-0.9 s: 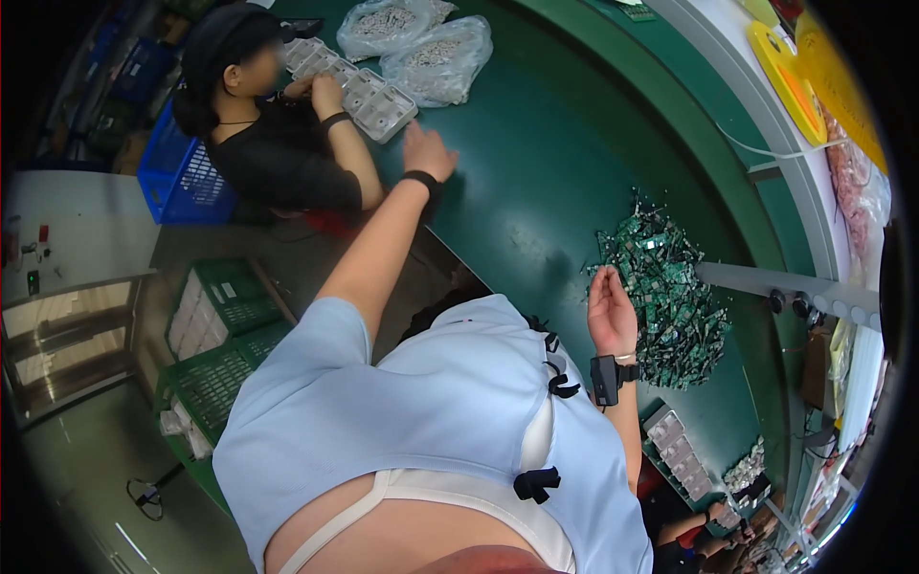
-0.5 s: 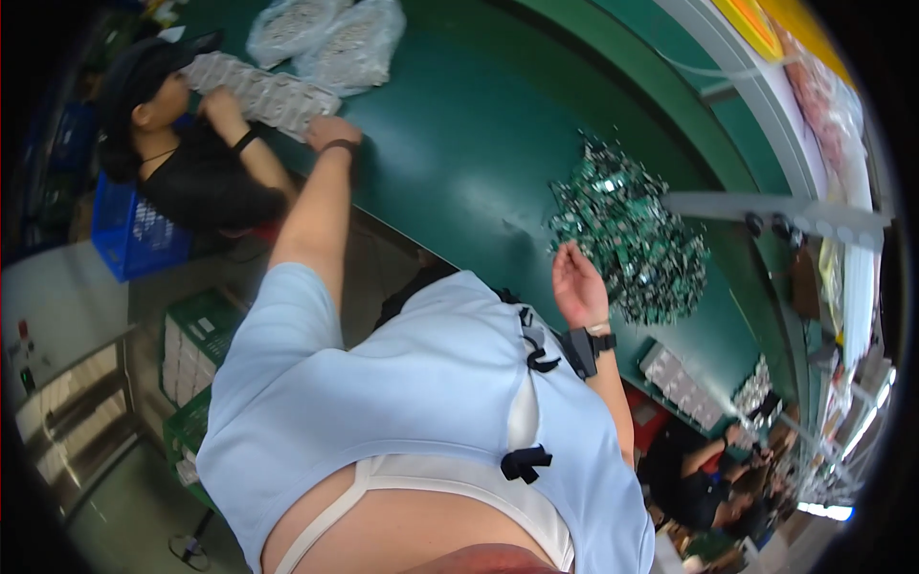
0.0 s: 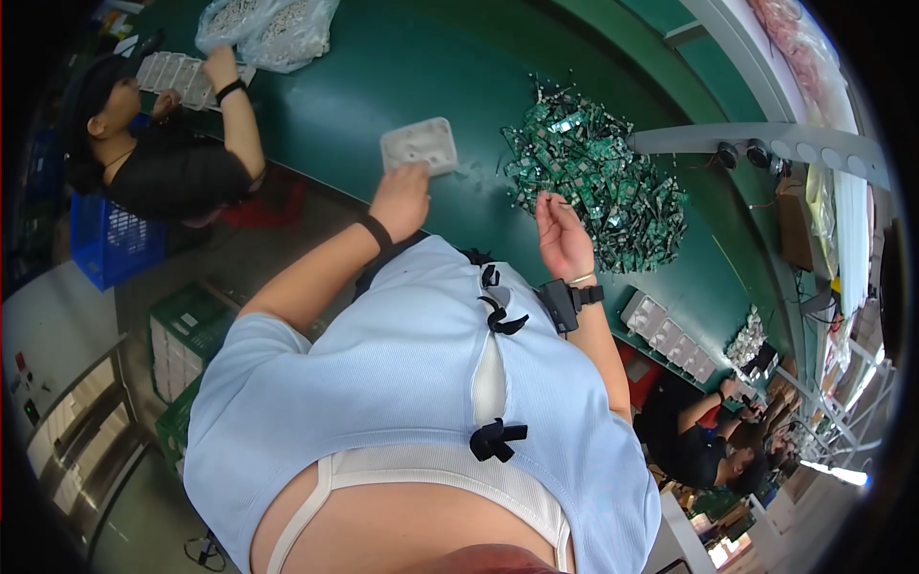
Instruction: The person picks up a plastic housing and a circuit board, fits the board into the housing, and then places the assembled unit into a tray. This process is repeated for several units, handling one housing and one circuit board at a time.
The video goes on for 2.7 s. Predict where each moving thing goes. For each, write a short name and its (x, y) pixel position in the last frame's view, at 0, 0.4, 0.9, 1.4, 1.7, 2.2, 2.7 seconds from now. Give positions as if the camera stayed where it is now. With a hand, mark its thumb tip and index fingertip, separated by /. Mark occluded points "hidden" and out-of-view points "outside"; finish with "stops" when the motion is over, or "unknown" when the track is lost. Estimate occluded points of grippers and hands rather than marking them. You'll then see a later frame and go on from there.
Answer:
white plastic housing: (419, 146) (451, 176) (455, 176) (511, 196) (560, 219) (593, 246) (617, 264)
small circuit board with black wire: hidden hidden (555, 210) (529, 197) (544, 204) (563, 214) (575, 222)
left hand: (422, 198)/(421, 173) (449, 234)/(458, 208) (429, 209)/(423, 156) (472, 226)/(482, 148) (510, 241)/(523, 152) (532, 250)/(552, 163) (549, 256)/(575, 171)
right hand: (559, 201)/(552, 196) (569, 210)/(565, 204) (562, 214)/(561, 209) (540, 207)/(544, 199) (546, 213)/(549, 209) (562, 218)/(566, 216) (571, 226)/(577, 223)

